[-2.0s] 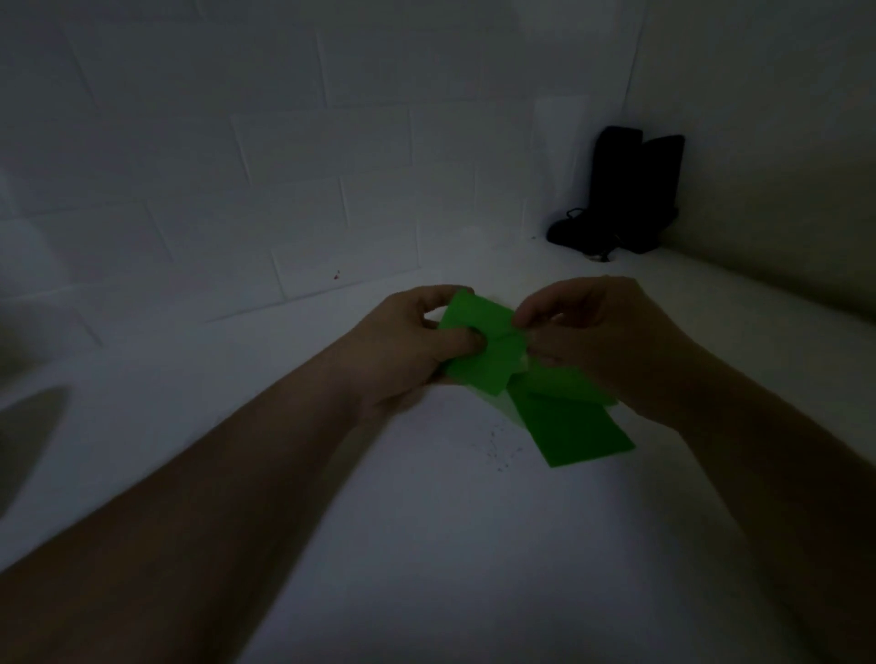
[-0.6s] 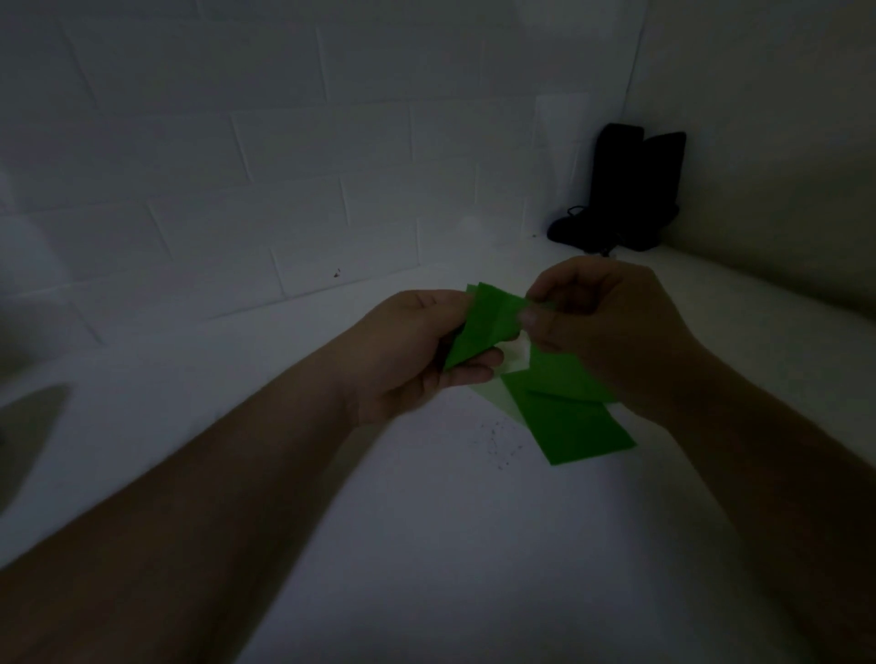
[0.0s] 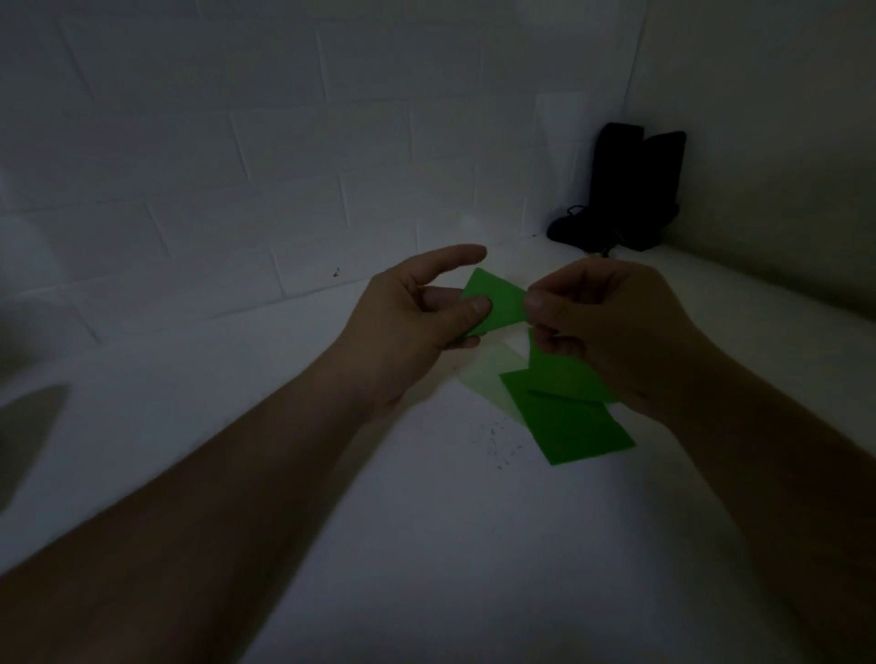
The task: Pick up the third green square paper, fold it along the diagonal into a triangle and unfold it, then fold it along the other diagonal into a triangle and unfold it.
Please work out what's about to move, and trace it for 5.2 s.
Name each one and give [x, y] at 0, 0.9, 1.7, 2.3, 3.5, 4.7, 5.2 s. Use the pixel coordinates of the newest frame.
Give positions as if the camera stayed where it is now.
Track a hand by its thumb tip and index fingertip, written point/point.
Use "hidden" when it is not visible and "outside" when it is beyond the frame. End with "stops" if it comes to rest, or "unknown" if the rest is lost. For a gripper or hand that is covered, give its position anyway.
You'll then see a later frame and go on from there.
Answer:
green square paper: [493, 301] [492, 306] [476, 274] [482, 286] [524, 286] [515, 305] [508, 315]
left hand: [480, 309]/[485, 260] [471, 285]/[450, 246] [502, 323]/[496, 296] [497, 317]/[494, 301] [481, 297]/[493, 317] [508, 356]/[519, 345] [497, 363]/[504, 347]
right hand: [530, 304]/[533, 301] [524, 356]/[516, 315] [514, 328]/[522, 279] [516, 336]/[514, 283] [543, 307]/[546, 258] [513, 325]/[528, 256] [537, 312]/[542, 254]

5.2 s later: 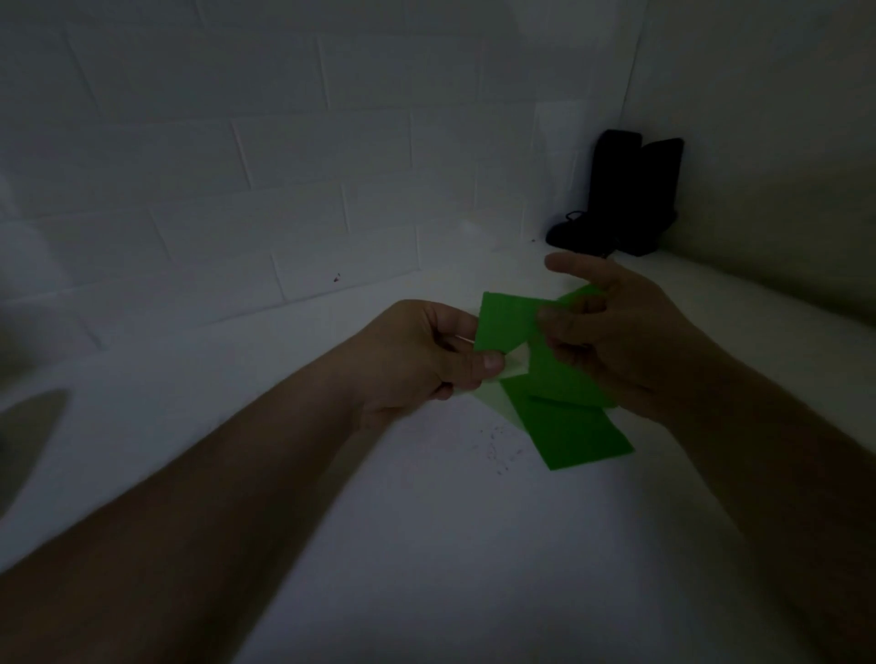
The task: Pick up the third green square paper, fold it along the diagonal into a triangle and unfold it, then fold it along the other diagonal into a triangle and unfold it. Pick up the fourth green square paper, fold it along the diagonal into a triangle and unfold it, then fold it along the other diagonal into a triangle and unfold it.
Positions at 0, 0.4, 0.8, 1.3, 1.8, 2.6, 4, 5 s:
green square paper: [508, 320] [504, 310] [500, 306] [501, 303] [503, 301] [485, 289] [560, 305] [558, 295]
green square paper: [568, 429] [568, 429] [568, 429] [568, 429] [568, 429] [568, 429] [495, 469] [488, 444]
green square paper: [565, 375] [565, 375] [565, 375] [565, 375] [565, 375] [565, 375] [526, 402] [493, 405]
left hand: [497, 368]/[504, 352] [483, 354]/[485, 343] [450, 321]/[454, 302] [447, 320]/[447, 301] [445, 317]/[449, 301] [480, 314]/[476, 305] [520, 422]/[526, 404] [466, 334]/[482, 336]
right hand: [537, 317]/[542, 260] [543, 316]/[546, 263] [543, 343]/[547, 280] [550, 341]/[552, 293] [555, 333]/[559, 295] [535, 328]/[547, 290] [594, 311]/[633, 273] [508, 426]/[489, 369]

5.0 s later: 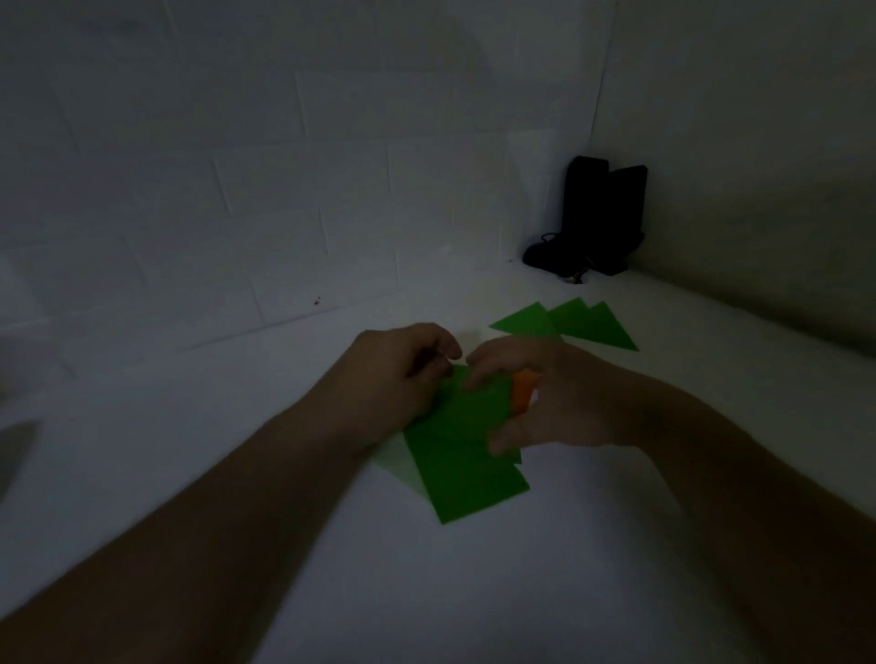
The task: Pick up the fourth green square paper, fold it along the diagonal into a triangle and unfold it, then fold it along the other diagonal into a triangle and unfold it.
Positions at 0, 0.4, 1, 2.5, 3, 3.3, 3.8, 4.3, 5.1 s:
green square paper: [465, 465] [466, 354] [466, 349] [469, 315] [471, 314] [478, 310] [494, 307] [511, 293] [507, 381]
left hand: [443, 358]/[459, 359] [430, 300]/[453, 334] [439, 355]/[443, 333] [435, 348]/[448, 337] [431, 331]/[444, 315] [436, 326]/[441, 297] [430, 325]/[457, 311] [479, 330]/[471, 311] [469, 344]/[482, 336]
right hand: [484, 447]/[465, 391] [495, 355]/[493, 356] [506, 360]/[506, 319] [516, 358]/[490, 305] [475, 366]/[462, 337] [488, 347]/[488, 332] [490, 356]/[487, 328] [507, 314]/[520, 321] [496, 355]/[492, 337]

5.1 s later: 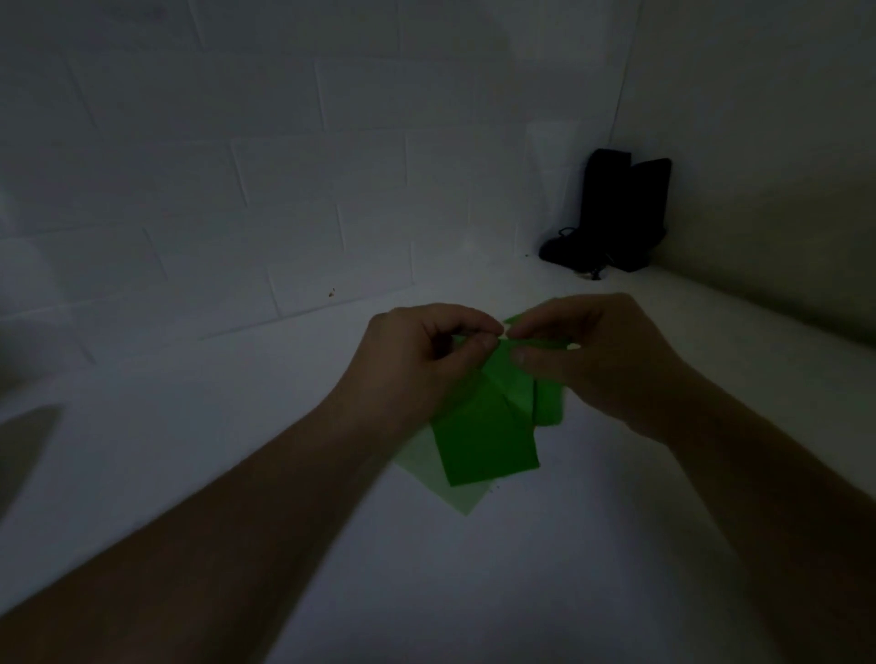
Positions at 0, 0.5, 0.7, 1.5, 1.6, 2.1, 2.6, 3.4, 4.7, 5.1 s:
green square paper: [524, 376] [528, 357] [527, 352] [534, 360] [539, 360] [534, 366] [533, 375] [541, 384] [540, 271] [519, 281]
left hand: [486, 338]/[500, 330] [473, 337]/[471, 309] [474, 332]/[468, 304] [470, 335]/[473, 320] [471, 338]/[485, 324] [481, 345]/[487, 331] [484, 352]/[489, 335] [475, 357]/[482, 336] [487, 337]/[515, 330] [484, 330]/[496, 351]
right hand: [514, 350]/[511, 332] [525, 336]/[523, 323] [524, 330]/[526, 314] [526, 326]/[521, 313] [524, 325]/[521, 317] [518, 338]/[518, 325] [510, 342]/[509, 333] [512, 349]/[512, 343] [526, 313]/[541, 313] [545, 291]/[593, 217]

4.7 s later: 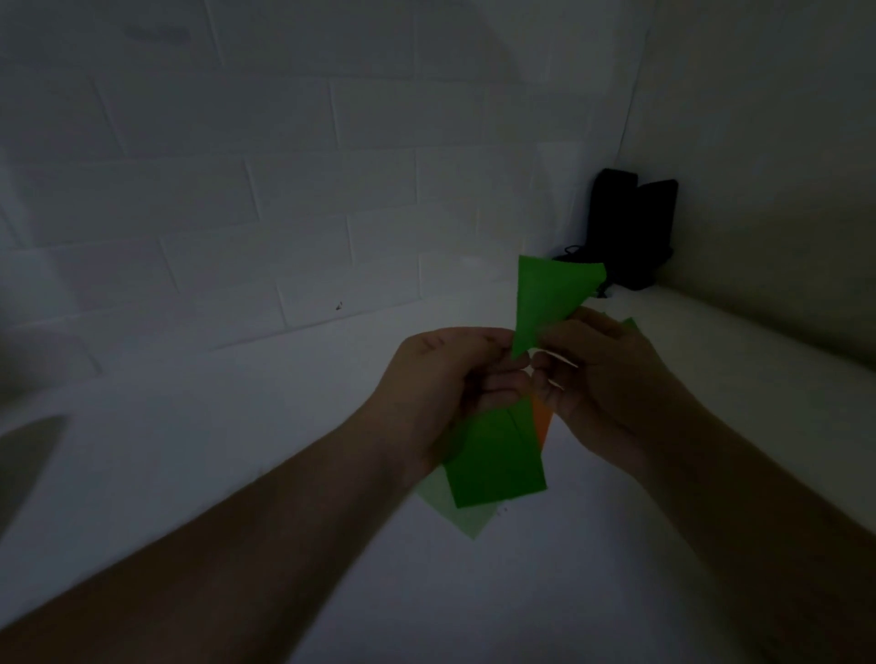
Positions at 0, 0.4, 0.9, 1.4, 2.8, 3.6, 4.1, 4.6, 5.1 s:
green square paper: [550, 293] [528, 301] [548, 405] [554, 393] [554, 390] [551, 387] [540, 291] [536, 312] [535, 314]
left hand: [495, 356]/[524, 351] [493, 350]/[505, 371] [492, 375]/[503, 372] [504, 368]/[503, 334] [491, 355]/[498, 360] [499, 391]/[504, 381] [501, 350]/[513, 341] [509, 370]/[506, 342] [503, 368]/[518, 322]
right hand: [535, 333]/[551, 335] [554, 312]/[602, 239] [519, 379]/[523, 376] [531, 355]/[531, 342] [534, 358]/[534, 338] [529, 343]/[537, 294] [510, 345]/[504, 307] [518, 364]/[517, 311] [530, 357]/[526, 303]

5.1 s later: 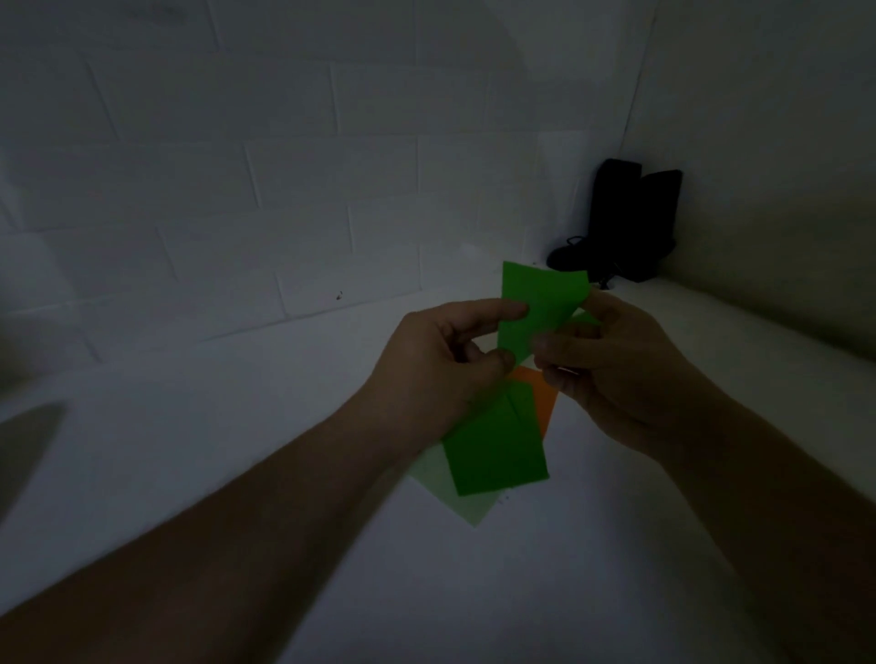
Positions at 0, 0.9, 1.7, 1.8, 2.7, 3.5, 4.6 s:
green square paper: [538, 303] [534, 305] [541, 312] [541, 312] [545, 307] [520, 311] [505, 303]
left hand: [506, 357]/[521, 310] [504, 368]/[502, 285] [514, 382]/[516, 301] [510, 382]/[514, 297] [518, 358]/[516, 289] [511, 350]/[516, 334] [500, 343]/[512, 333]
right hand: [533, 346]/[530, 291] [577, 301]/[592, 264] [582, 297]/[605, 262] [581, 300]/[603, 264] [584, 299]/[600, 269] [537, 329]/[564, 266] [508, 382]/[496, 321]

